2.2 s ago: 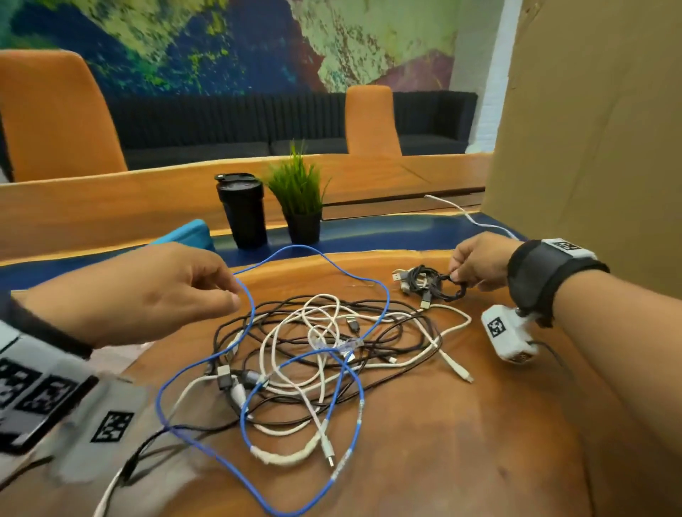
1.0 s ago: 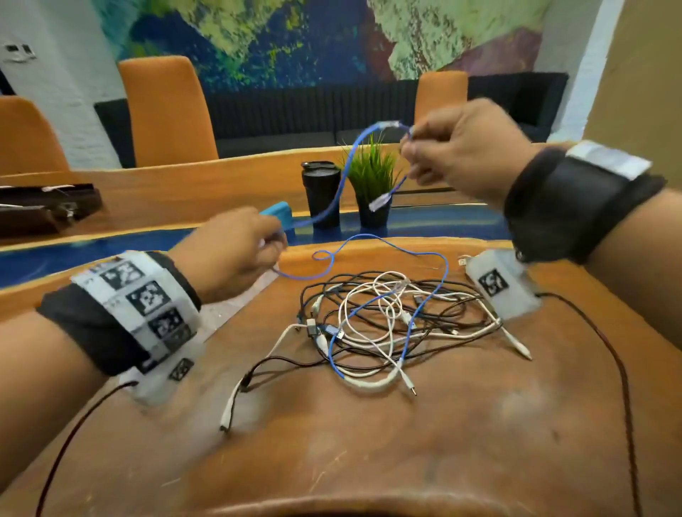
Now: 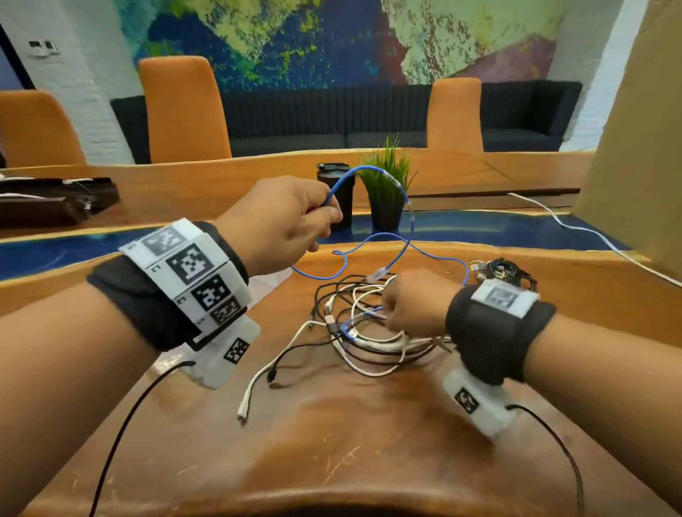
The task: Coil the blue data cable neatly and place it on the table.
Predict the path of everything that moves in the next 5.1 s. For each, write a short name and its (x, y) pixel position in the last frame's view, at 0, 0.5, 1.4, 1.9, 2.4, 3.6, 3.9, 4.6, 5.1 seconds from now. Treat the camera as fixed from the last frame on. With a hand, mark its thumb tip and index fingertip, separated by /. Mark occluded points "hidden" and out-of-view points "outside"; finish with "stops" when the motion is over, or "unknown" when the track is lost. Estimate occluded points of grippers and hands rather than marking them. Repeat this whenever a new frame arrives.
blue data cable: (346, 252) (355, 255) (372, 265) (365, 214) hidden (621, 8) outside (414, 40) outside
left hand: (333, 207)/(338, 221) (332, 211)/(337, 226) (289, 138)/(295, 163) (295, 46)/(311, 69) unknown
right hand: (395, 317)/(397, 324) (414, 284)/(397, 283) (511, 7)/(498, 28) (427, 159)/(430, 171) unknown

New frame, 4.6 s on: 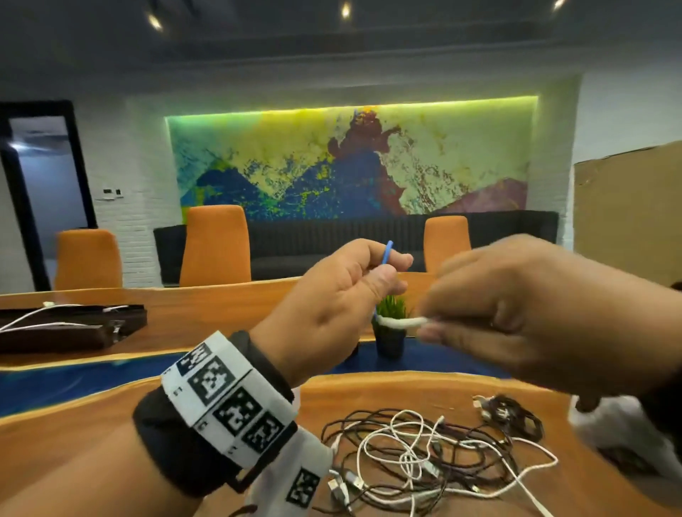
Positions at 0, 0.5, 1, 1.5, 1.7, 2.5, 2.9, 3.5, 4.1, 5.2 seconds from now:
blue data cable: (384, 288) (376, 209) (395, 282) (371, 262) (388, 300) (360, 315) (354, 287) (359, 312) (354, 349) (374, 335)
left hand: (384, 268)/(404, 267) (358, 206)/(383, 222) (383, 281)/(394, 307) (381, 273)/(393, 280) (386, 307)/(396, 333) (361, 323)/(372, 347) (360, 283)/(390, 314) (348, 296)/(363, 316) (349, 349)/(364, 371) (361, 326)/(370, 337)
right hand: (418, 333)/(448, 344) (424, 215)/(422, 236) (414, 266)/(414, 275) (376, 394)/(376, 393) (409, 297)/(419, 299) (403, 290)/(406, 293) (352, 380)/(346, 376) (389, 295)/(386, 315) (388, 285)/(388, 296) (393, 306)/(377, 312)

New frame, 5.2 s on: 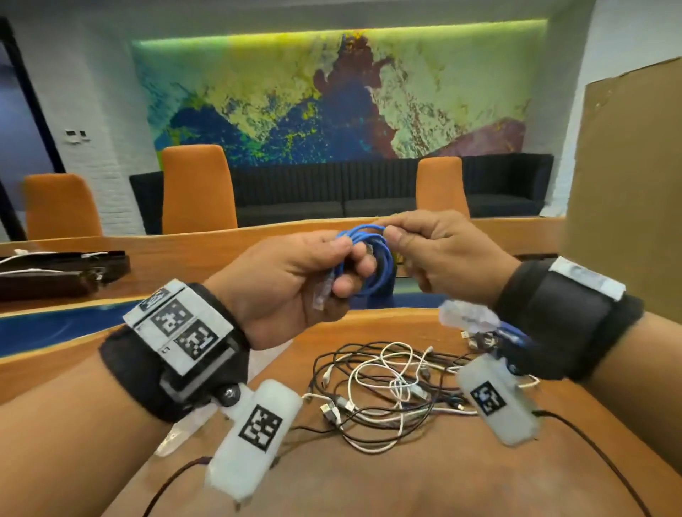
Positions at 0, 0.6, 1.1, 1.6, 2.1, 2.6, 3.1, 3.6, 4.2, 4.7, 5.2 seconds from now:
blue data cable: (367, 259) (361, 263) (358, 265) (358, 249) (361, 258) (360, 260) (362, 265) (273, 231) (335, 247) (349, 259) (332, 250)
left hand: (352, 247)/(362, 258) (349, 255)/(360, 271) (351, 264)/(355, 262) (346, 244)/(350, 230) (348, 253)/(352, 250) (344, 248)/(354, 239) (347, 245)/(359, 248) (249, 215)/(263, 217) (314, 225)/(326, 234) (334, 236)/(344, 240) (312, 233)/(322, 232)
right hand: (388, 228)/(369, 237) (365, 258)/(364, 260) (361, 257)/(354, 263) (364, 244)/(358, 245) (361, 252)/(353, 215) (371, 240)/(357, 233) (367, 244)/(353, 240) (381, 261)/(371, 263) (426, 207)/(414, 207) (364, 244)/(342, 249) (341, 284)/(336, 268)

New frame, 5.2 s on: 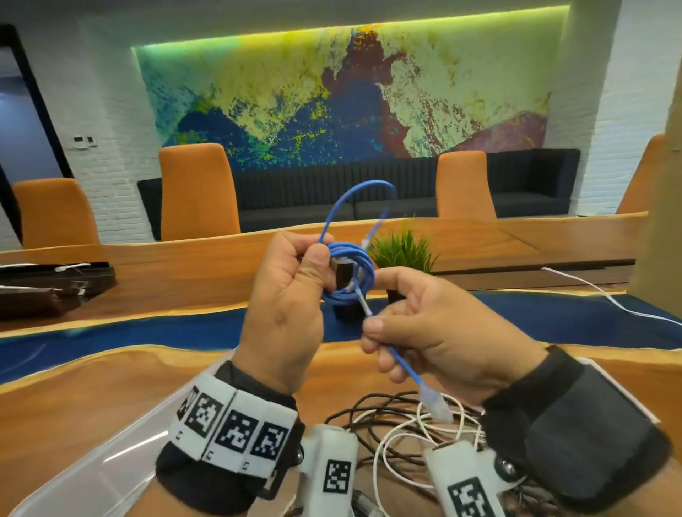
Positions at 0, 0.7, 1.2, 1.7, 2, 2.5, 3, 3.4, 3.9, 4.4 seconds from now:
blue data cable: (350, 272) (345, 299) (321, 266) (362, 263) (390, 275) (375, 257) (329, 233) (368, 278) (363, 276) (355, 276)
left hand: (317, 246)/(333, 243) (336, 290)/(345, 279) (296, 252)/(312, 262) (328, 257)/(355, 261) (359, 264)/(376, 268) (350, 251)/(366, 249) (306, 219)/(341, 227) (350, 253)/(366, 266) (343, 256)/(360, 249) (345, 264)/(359, 253)
right hand: (364, 326)/(355, 299) (535, 205)/(534, 193) (493, 239)/(488, 242) (470, 227)/(453, 230) (397, 275)/(379, 278) (383, 301)/(376, 277) (377, 316)/(365, 322) (413, 268)/(406, 275) (392, 295)/(385, 301) (379, 288)/(368, 269)

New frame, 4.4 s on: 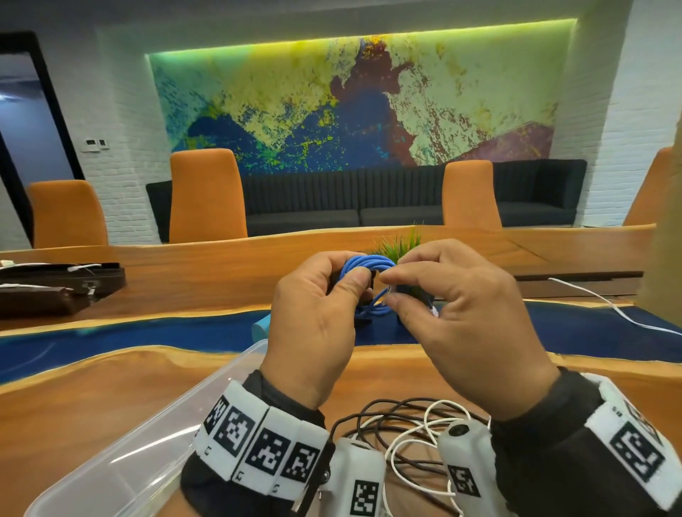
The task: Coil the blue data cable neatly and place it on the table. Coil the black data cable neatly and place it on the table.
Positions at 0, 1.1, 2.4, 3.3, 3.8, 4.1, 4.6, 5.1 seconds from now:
blue data cable: (369, 281) (380, 298) (408, 308) (413, 308) (621, 331) outside outside outside
black USB data cable: (403, 446) (403, 446) (403, 446) (403, 446) (403, 446) (403, 446) (403, 446) outside
left hand: (359, 269)/(373, 260) (370, 285)/(383, 281) (391, 273)/(406, 270) (388, 292)/(397, 279) (435, 314)/(431, 302) (465, 375)/(454, 357) (406, 467)/(407, 457) outside/(389, 506)
right hand: (392, 293)/(381, 275) (415, 272)/(413, 310) (414, 270)/(403, 316) (411, 297)/(403, 276) (582, 308)/(573, 289) (659, 392)/(622, 370) (628, 359)/(617, 347) outside

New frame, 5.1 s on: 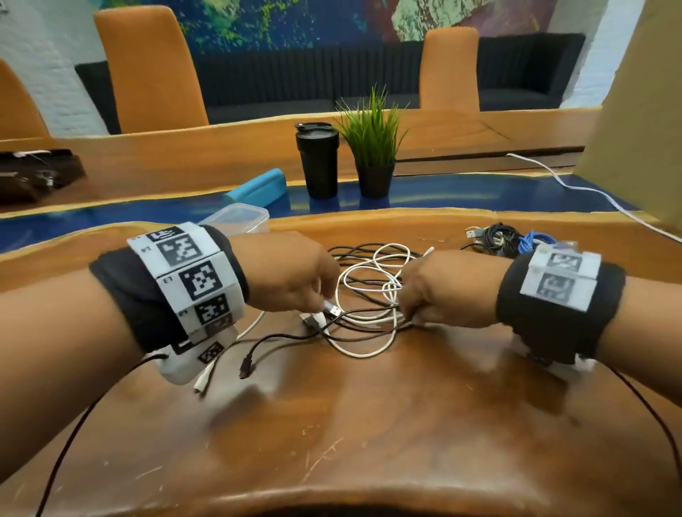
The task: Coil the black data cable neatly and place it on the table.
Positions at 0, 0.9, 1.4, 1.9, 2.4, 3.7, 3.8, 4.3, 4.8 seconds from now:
black USB data cable: (368, 317) outside outside outside outside outside outside outside (299, 9)
left hand: (333, 304)/(335, 295) (302, 29)/(362, 90) outside outside outside outside/(406, 11) outside (320, 8)/(341, 47) (314, 86)/(333, 111)
right hand: (410, 316)/(398, 316) (425, 44)/(415, 57) (443, 66)/(429, 79) (399, 79)/outside (376, 38)/(356, 63) outside/(398, 16) (379, 59)/(359, 92) outside/(367, 0) (334, 110)/(357, 147)

